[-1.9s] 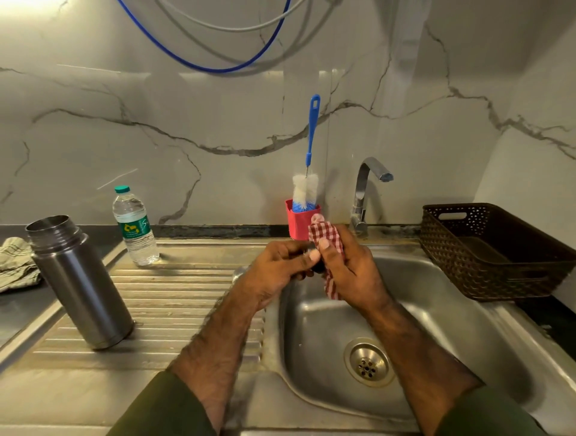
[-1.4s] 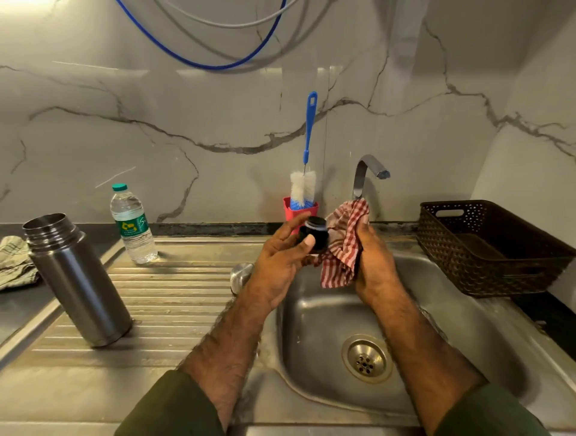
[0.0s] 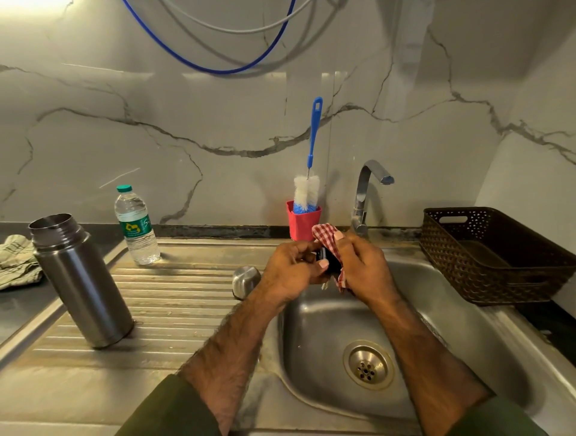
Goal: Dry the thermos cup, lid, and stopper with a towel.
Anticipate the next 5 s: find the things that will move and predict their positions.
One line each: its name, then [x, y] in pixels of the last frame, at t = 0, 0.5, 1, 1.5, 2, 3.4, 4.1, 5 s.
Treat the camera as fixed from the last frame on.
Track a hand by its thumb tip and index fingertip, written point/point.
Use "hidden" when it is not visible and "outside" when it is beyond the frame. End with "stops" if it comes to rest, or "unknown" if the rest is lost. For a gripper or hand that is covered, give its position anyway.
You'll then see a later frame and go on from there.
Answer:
red checkered towel: [331, 245] [323, 244] [337, 239] [364, 269] [332, 233] [215, 272] [251, 257] [301, 240]
black thermos stopper: [328, 261] [325, 267] [318, 245] [350, 264] [311, 252] [185, 298] [186, 312] [186, 312]
steel thermos lid: [246, 282] [246, 282] [246, 282] [246, 282] [246, 282] [246, 282] [246, 282] [289, 250]
left hand: [320, 259]/[322, 251] [325, 266]/[328, 254] [325, 252]/[319, 231] [329, 269]/[340, 243] [325, 252]/[325, 244] [194, 316]/[185, 294] [224, 289]/[208, 266] [299, 261]/[294, 251]
right hand: [338, 234]/[330, 232] [328, 237]/[318, 240] [343, 227]/[332, 223] [347, 234]/[331, 245] [329, 233]/[330, 219] [212, 251]/[217, 250] [248, 236]/[253, 242] [309, 249]/[309, 230]

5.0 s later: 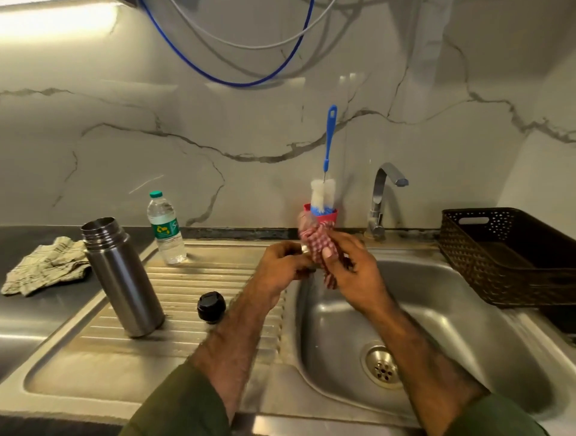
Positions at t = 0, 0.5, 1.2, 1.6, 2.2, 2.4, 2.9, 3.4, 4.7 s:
red checkered towel: [318, 241] [336, 249] [345, 287] [339, 263] [341, 264] [359, 284] [323, 269] [361, 284] [322, 247]
steel thermos lid: [307, 251] [318, 247] [324, 260] [313, 254] [319, 263] [337, 268] [304, 260] [339, 271] [313, 255]
left hand: [317, 261]/[312, 252] [319, 245]/[317, 242] [317, 259]/[318, 244] [312, 252]/[312, 250] [320, 268]/[321, 253] [329, 279]/[329, 245] [309, 248]/[317, 264] [330, 283]/[330, 249] [321, 257]/[323, 261]
right hand: [326, 249]/[326, 231] [339, 238]/[333, 240] [329, 260]/[328, 252] [332, 269]/[337, 245] [338, 272]/[333, 255] [350, 277]/[334, 269] [325, 277]/[313, 264] [347, 265]/[332, 272] [323, 249]/[317, 231]

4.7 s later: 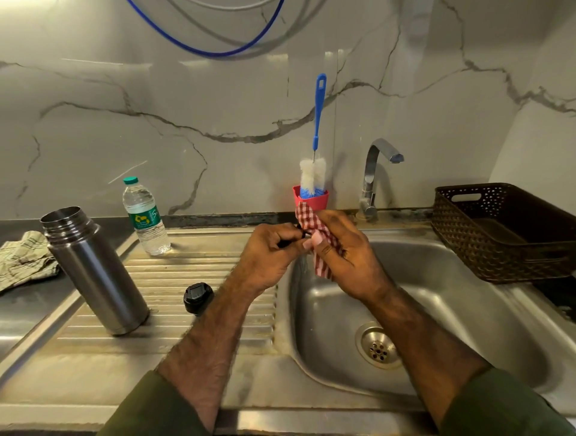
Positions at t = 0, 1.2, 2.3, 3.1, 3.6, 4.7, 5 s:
red checkered towel: [314, 230] [327, 229] [359, 252] [339, 229] [318, 247] [274, 232] [280, 250]
steel thermos lid: [304, 239] [314, 252] [344, 246] [329, 251] [287, 224] [218, 237] [224, 269]
left hand: [313, 241]/[316, 245] [321, 231]/[329, 236] [336, 249]/[339, 245] [320, 248]/[329, 252] [269, 227]/[268, 211] [237, 249]/[221, 225] [230, 274]/[224, 252]
right hand: [315, 232]/[308, 213] [329, 223]/[322, 217] [350, 210]/[325, 229] [344, 216]/[337, 226] [320, 201]/[306, 214] [266, 196]/[267, 219] [276, 216]/[274, 237]

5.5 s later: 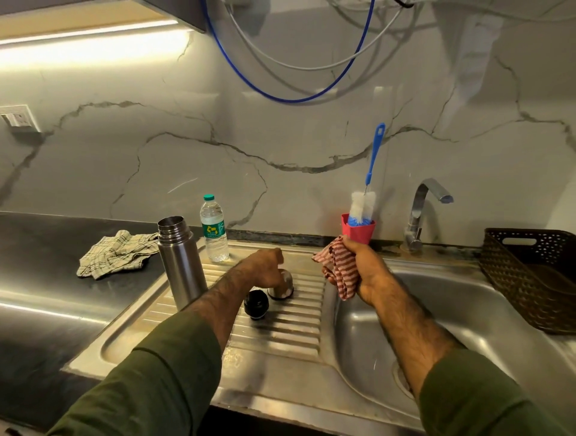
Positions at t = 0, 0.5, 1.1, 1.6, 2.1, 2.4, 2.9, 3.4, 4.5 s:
red checkered towel: [339, 266] [375, 267] [357, 246] [358, 234] [363, 234] [378, 238] [375, 223] [433, 233] [552, 279]
left hand: [289, 283]/[283, 261] [357, 241]/[358, 241] [368, 197]/[380, 202] [353, 171]/[359, 170] [334, 189]/[351, 183] [368, 207]/[378, 198] [370, 190]/[366, 193] [420, 207]/[418, 203] [545, 249]/[527, 234]
right hand: [343, 238]/[336, 249] [401, 241]/[381, 250] [415, 234]/[380, 251] [401, 259]/[396, 247] [423, 221]/[417, 211] [393, 214]/[395, 206] [418, 202]/[402, 209] [466, 209]/[474, 204] [575, 254]/outside

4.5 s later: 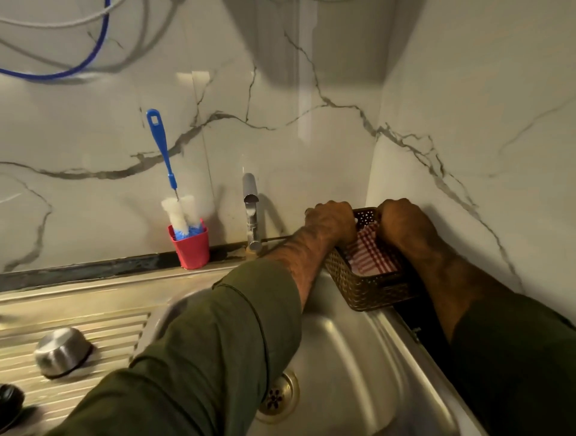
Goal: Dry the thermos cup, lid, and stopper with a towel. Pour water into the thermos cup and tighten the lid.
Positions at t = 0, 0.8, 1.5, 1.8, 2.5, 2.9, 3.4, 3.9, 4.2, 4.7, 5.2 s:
left hand: [354, 231]/[342, 218] [249, 269]/[240, 273] outside outside outside [74, 227]/[41, 227] [77, 257]/[49, 247] [50, 274]/[25, 259] outside outside outside
right hand: [376, 231]/[382, 220] [277, 256]/[289, 261] [43, 260]/[62, 262] [36, 255]/[54, 258] [33, 221]/[55, 226] outside/[28, 184] [17, 208]/[49, 212] outside/[0, 217] outside outside outside/[24, 309]

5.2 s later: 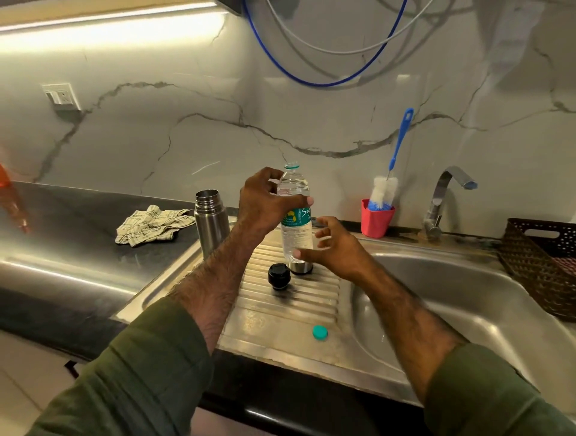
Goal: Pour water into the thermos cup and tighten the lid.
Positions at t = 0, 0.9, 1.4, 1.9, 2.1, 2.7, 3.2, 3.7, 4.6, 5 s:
steel thermos body: [212, 226] [212, 226] [229, 216] [356, 222] [379, 236] [387, 252] [386, 252] [384, 252] [384, 256] [386, 257]
clear plastic water bottle: [295, 214] [268, 203] [312, 195] [424, 195] [449, 212] [462, 227] [467, 221] [467, 219] stops
left hand: [310, 197]/[285, 180] [225, 214]/[187, 211] [246, 195]/[225, 192] [377, 209]/[354, 201] [400, 225]/[378, 212] [410, 244]/[386, 225] stops
right hand: [293, 252]/[314, 223] [266, 231]/[282, 213] [301, 224]/[316, 199] [400, 229]/[412, 194] [425, 244]/[435, 207] [448, 258]/[451, 219] [459, 251]/[457, 212] [459, 250]/[457, 209] [460, 246]/[455, 207] [462, 245]/[457, 208]

